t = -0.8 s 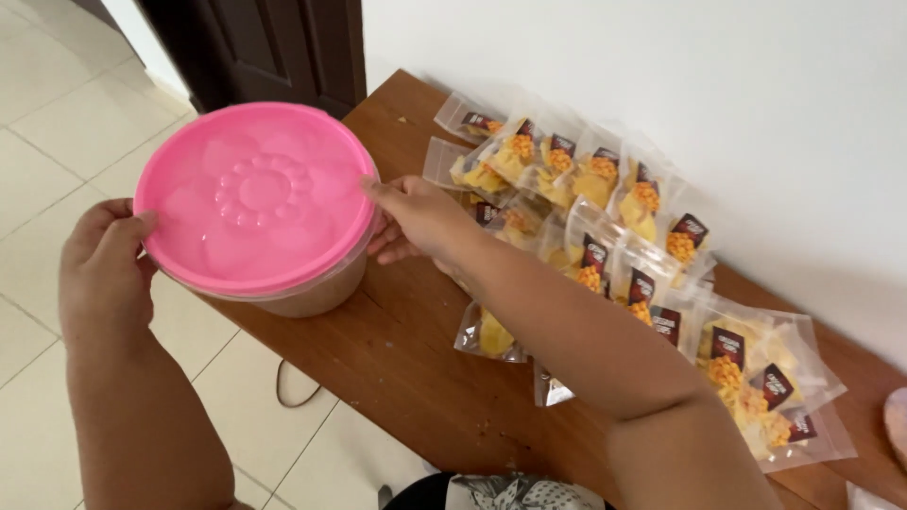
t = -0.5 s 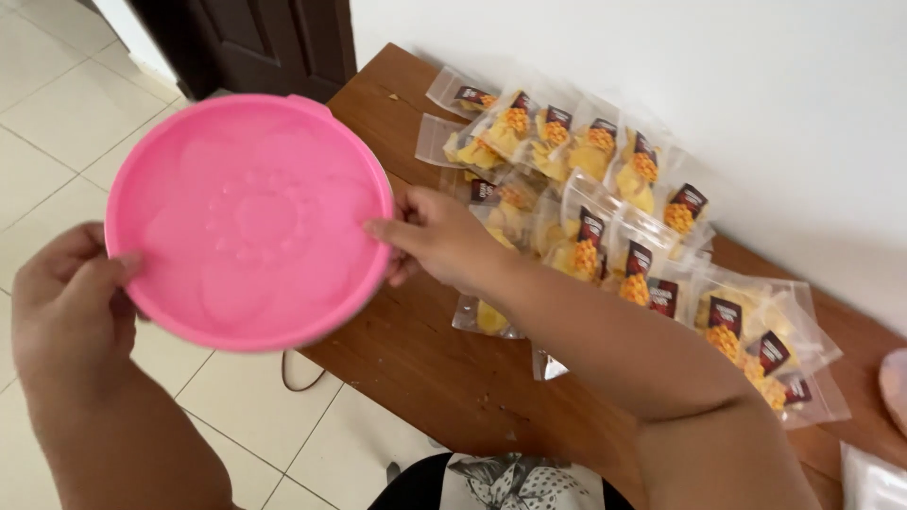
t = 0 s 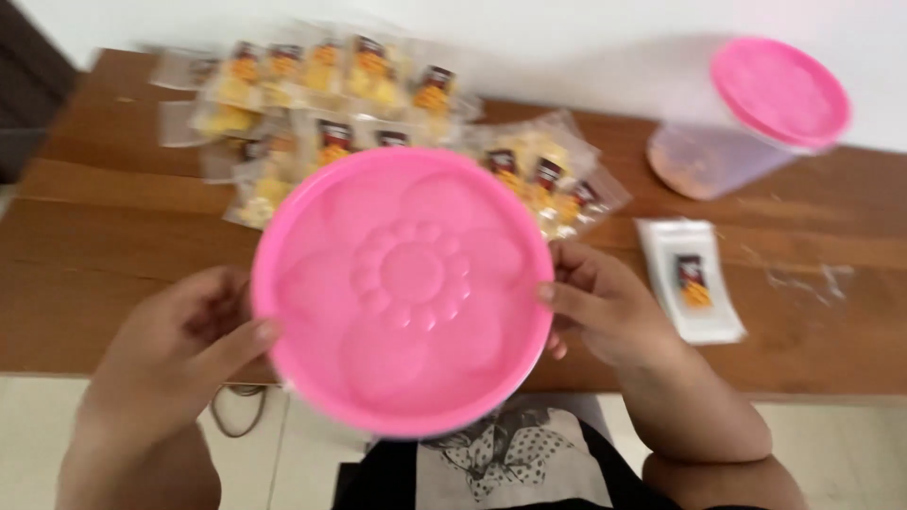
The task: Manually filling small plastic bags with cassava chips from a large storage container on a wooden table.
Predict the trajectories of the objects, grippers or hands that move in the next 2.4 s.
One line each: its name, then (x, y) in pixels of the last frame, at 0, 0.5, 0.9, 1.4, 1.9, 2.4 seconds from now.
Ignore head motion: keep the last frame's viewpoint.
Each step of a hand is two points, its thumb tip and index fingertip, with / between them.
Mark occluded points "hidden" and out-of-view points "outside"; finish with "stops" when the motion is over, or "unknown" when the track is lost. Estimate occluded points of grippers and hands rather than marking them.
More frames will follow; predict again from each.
translucent plastic tub of cassava chips: (405, 305) (620, 295) (659, 281) (642, 259) (653, 250) (669, 247)
round pink lid with flower pattern: (404, 288) (649, 261) (644, 244) (786, 209) (832, 293) (812, 276)
left hand: (281, 330)/(280, 312) (569, 264)/(549, 264) (590, 313)/(572, 210) (614, 339)/(587, 222) (612, 325)/(583, 221) (611, 299)/(579, 228)
right hand: (536, 290)/(524, 281) (711, 284)/(706, 288) (704, 207)/(717, 207) outside (871, 316)/(881, 333) (701, 304)/(722, 295)

